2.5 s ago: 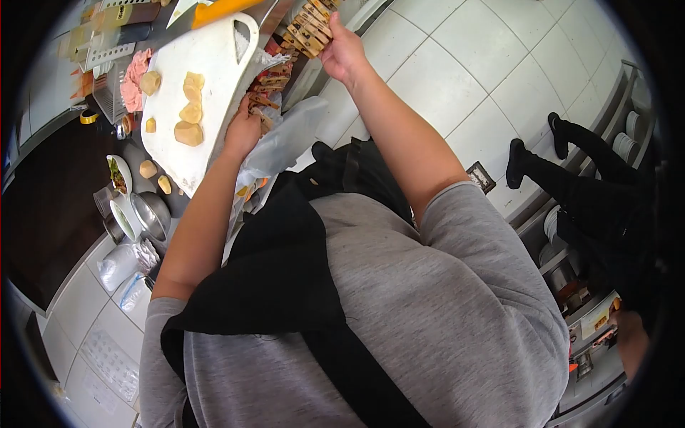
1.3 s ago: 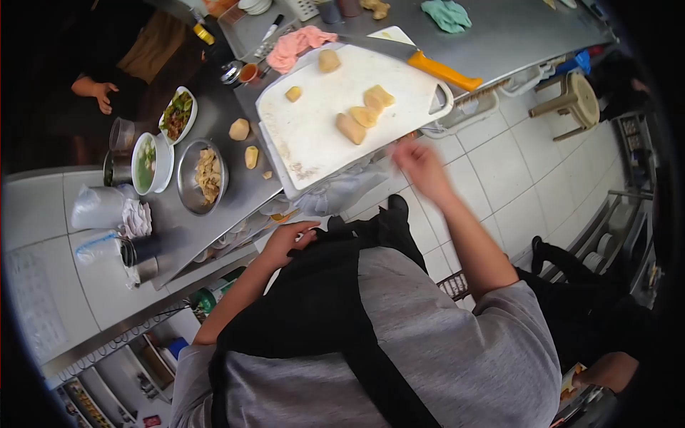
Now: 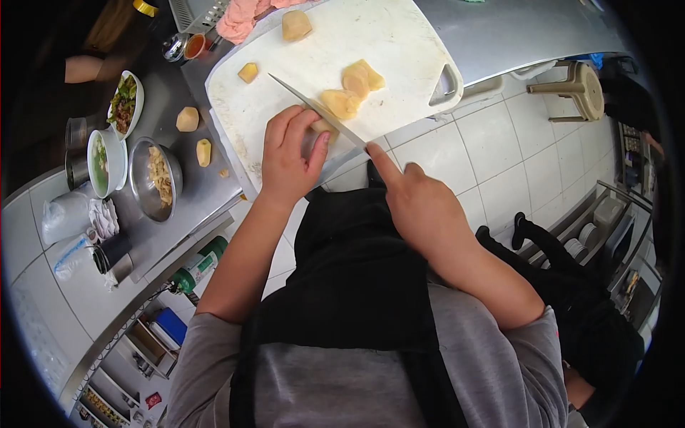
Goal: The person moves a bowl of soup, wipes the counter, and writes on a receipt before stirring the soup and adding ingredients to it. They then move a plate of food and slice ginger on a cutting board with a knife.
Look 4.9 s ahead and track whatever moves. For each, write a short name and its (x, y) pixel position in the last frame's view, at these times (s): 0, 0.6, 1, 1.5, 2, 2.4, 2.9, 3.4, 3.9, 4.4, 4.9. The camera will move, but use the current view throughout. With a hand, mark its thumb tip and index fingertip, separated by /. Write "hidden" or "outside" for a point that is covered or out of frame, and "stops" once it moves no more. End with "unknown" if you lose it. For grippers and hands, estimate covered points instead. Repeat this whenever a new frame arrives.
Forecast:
knife with orange handle: (353, 137) (367, 155) (364, 153) (364, 151) (356, 141) (347, 130) (346, 129) (349, 130) (351, 128) (371, 162) (371, 166)
left hand: (324, 134)/(314, 115) (326, 136)/(314, 114) (330, 135)/(315, 113) (330, 135)/(316, 113) (330, 136)/(318, 115) (324, 129)/(315, 107) (302, 81)/(301, 76) (324, 82)/(327, 72) (324, 141)/(316, 118) stops
right hand: (400, 189)/(380, 150) (424, 216)/(397, 164) (423, 213)/(396, 163) (423, 214)/(395, 161) (412, 197)/(383, 148) (393, 173)/(372, 138) (391, 179)/(371, 137) (390, 181)/(373, 140) (398, 182)/(379, 143) (423, 220)/(399, 171) (425, 221)/(398, 172)

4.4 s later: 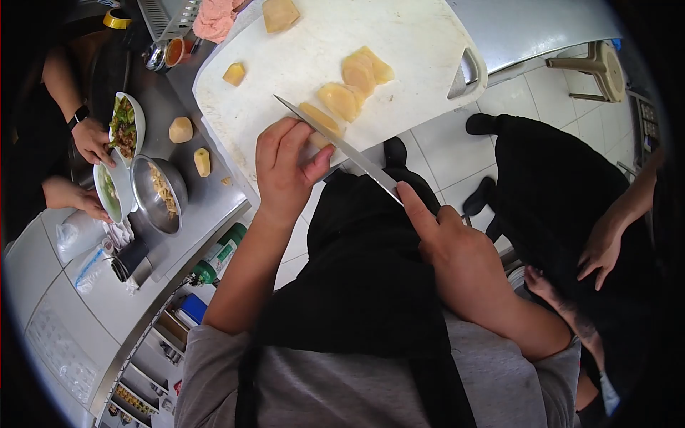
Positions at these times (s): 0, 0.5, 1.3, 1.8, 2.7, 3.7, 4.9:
knife with orange handle: (377, 173) (377, 177) (367, 165) (342, 137) (346, 137) (367, 173) (354, 153)
left hand: (328, 148)/(309, 126) (327, 148)/(309, 126) (328, 148)/(309, 126) (330, 147)/(313, 125) (333, 89)/(330, 85) (319, 142)/(313, 130) (317, 141)/(312, 129)
right hand: (434, 239)/(408, 187) (437, 240)/(407, 189) (432, 238)/(402, 181) (400, 192)/(372, 150) (394, 192)/(375, 151) (429, 240)/(401, 186) (413, 217)/(384, 166)

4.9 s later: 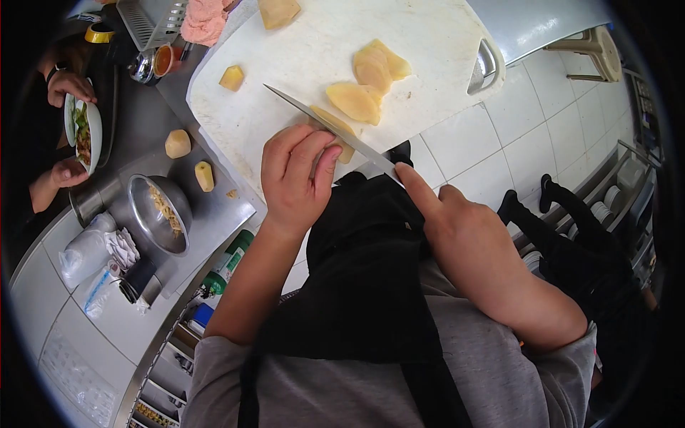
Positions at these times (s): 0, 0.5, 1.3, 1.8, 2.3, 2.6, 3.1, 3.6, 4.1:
knife with orange handle: (375, 157) (358, 136) (390, 168) (448, 207) (484, 178) (483, 172) (473, 171) (480, 182) (469, 171)
left hand: (333, 146)/(327, 135) (315, 137)/(317, 110) (324, 165)/(325, 156) (356, 100)/(345, 79) (352, 119)/(339, 99) (349, 107)/(339, 94) (335, 110)/(327, 104) (352, 108)/(350, 97) (350, 109)/(348, 99)
right hand: (441, 223)/(409, 170) (421, 194)/(395, 151) (442, 222)/(406, 182) (489, 266)/(482, 226) (507, 240)/(514, 196) (504, 236)/(512, 193) (496, 232)/(501, 190) (504, 242)/(509, 199) (493, 232)/(498, 188)

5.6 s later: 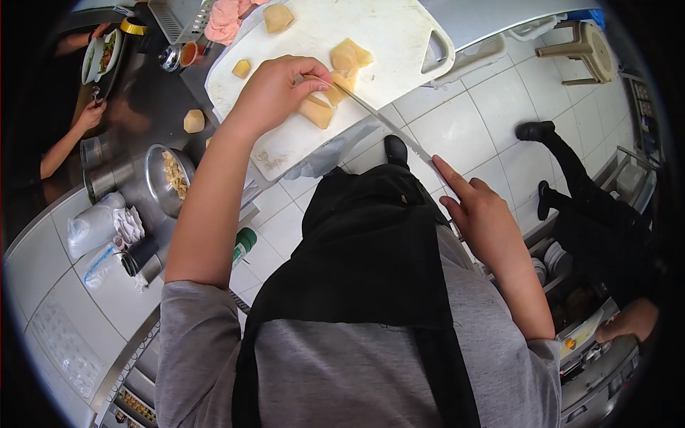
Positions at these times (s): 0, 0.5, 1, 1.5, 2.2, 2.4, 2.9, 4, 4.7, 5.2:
knife with orange handle: (421, 153) (427, 151) (461, 150) (430, 24) outside stops
white plate of fried food: hidden (620, 245) (620, 245) (620, 245) hidden hidden hidden (126, 92) stops
small white sauce dish: hidden hidden hidden outside outside outside outside outside outside (148, 101)
pile of ginger slices: (345, 72) (343, 74) (341, 71) (353, 59) stops
left hand: (323, 85)/(323, 79) (324, 83)/(323, 78) (333, 82)/(323, 69) (352, 66)/(340, 51) (219, 192)/(203, 179) (216, 226)/(199, 217) (170, 234)/(163, 232) (163, 218)/(157, 216) stops
right hand: (447, 200)/(439, 158) (449, 199)/(444, 157) (476, 167)/(463, 174) (464, 71)/(455, 30) outside outside unknown

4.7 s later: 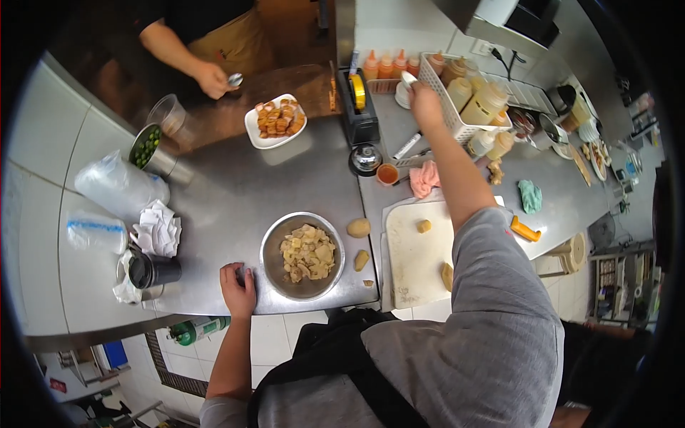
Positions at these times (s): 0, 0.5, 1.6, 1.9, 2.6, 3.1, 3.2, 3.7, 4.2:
knife with orange handle: (515, 224) (515, 224) (515, 224) (515, 224) (515, 224) (515, 224) (515, 224) (505, 219) (503, 216)
small white sauce dish: (409, 82) (319, 165) stops
squeeze bottle of brown sauce: (484, 104) hidden (335, 153) (337, 145) (370, 159) (479, 97) stops
left hand: (248, 273)/(241, 267) (248, 273)/(241, 268) (243, 276)/(234, 269) (242, 277)/(234, 270) (243, 276)/(235, 269) (245, 275)/(236, 267) (244, 276)/(235, 269) (343, 325)/(343, 322) (433, 319)/(436, 309)
right hand: (406, 95)/(407, 95) (439, 100)/(480, 86) (343, 145)/(325, 138) (344, 141)/(335, 135) (362, 189)/(374, 157) (480, 102)/(504, 94) (482, 111)/(496, 99) (519, 242)/(520, 226) (527, 233)/(527, 213)

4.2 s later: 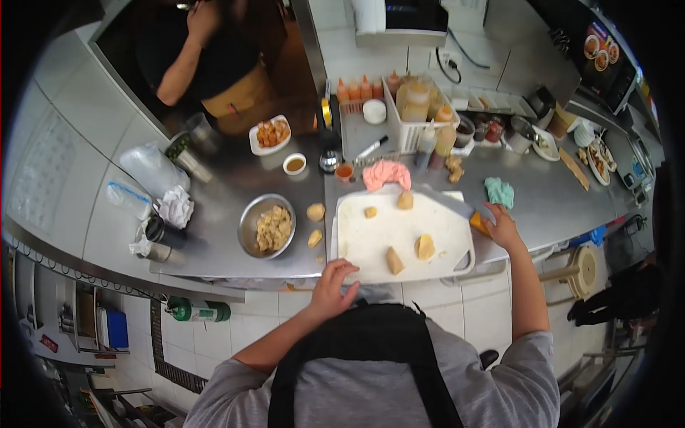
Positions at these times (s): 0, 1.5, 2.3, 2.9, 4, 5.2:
knife with orange handle: (466, 212) (468, 216) (459, 281) (411, 276) (412, 274) (421, 284)
left hand: (357, 283)/(355, 270) (372, 269)/(372, 259) (397, 271)/(396, 255) (394, 269)/(395, 255) (400, 265)/(401, 253) (401, 265)/(401, 254)
right hand: (489, 224)/(487, 203) (480, 234)/(479, 215) (465, 300)/(468, 290) (427, 304)/(421, 278) (428, 308)/(425, 281) (441, 319)/(433, 291)

